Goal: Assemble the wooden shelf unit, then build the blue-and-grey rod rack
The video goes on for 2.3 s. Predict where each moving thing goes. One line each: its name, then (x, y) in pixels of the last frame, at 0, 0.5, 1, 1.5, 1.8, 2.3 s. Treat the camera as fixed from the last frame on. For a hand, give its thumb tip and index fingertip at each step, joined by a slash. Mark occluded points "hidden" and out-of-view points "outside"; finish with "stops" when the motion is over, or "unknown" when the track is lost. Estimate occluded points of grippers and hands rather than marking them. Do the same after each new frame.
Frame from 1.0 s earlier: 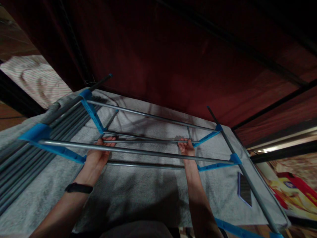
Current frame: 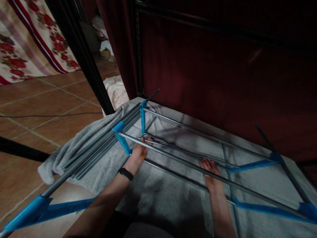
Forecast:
grey metal rod: (179, 153) (180, 150) (181, 149) stops
left hand: (144, 138)/(146, 138) (145, 132)/(147, 132) (146, 130)/(147, 130) (146, 129)/(148, 132) (147, 128)/(148, 134) (138, 127)/(140, 128)
right hand: (211, 163)/(209, 162) (205, 166)/(204, 162) (205, 165)/(202, 161) (187, 156)/(183, 147) (173, 147)/(169, 140) (172, 143)/(164, 136)

